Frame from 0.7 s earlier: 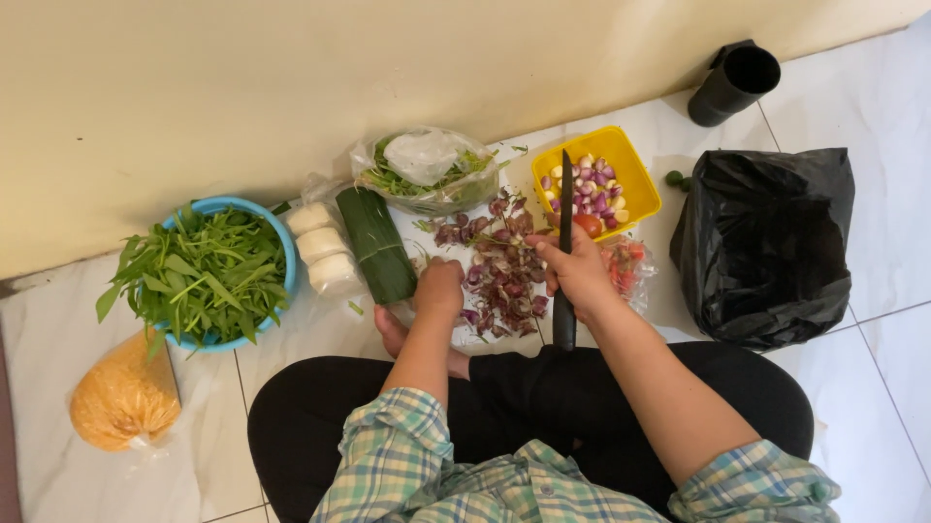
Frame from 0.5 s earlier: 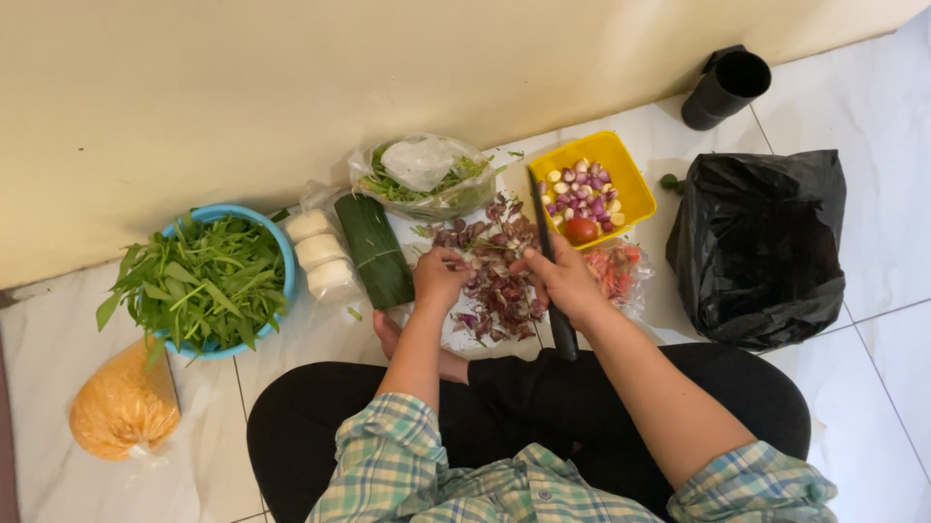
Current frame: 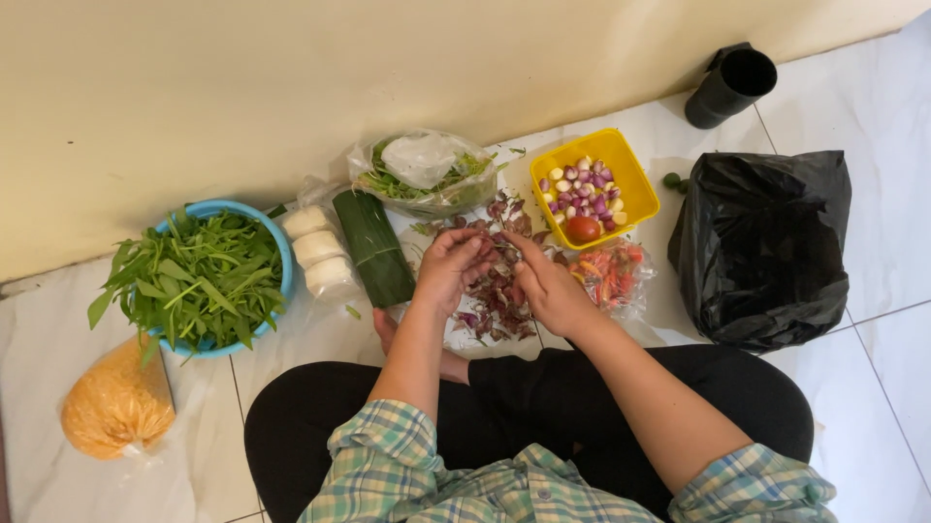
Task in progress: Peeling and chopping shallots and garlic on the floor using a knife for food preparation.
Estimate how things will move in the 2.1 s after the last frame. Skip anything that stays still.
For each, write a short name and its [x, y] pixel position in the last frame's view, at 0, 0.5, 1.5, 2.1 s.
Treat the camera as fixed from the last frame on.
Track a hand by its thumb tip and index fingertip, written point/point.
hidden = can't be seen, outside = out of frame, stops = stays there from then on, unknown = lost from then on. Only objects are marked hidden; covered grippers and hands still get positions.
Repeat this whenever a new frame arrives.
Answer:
small purple shallot: [484, 240] [490, 243] [503, 251] [473, 253]
left hand: [478, 241]/[475, 232] [486, 248]/[485, 239] [498, 255]/[500, 238] [451, 225]/[484, 219]
right hand: [523, 266]/[505, 237] [514, 274]/[502, 239] [544, 239]/[530, 238] [522, 255]/[520, 241]

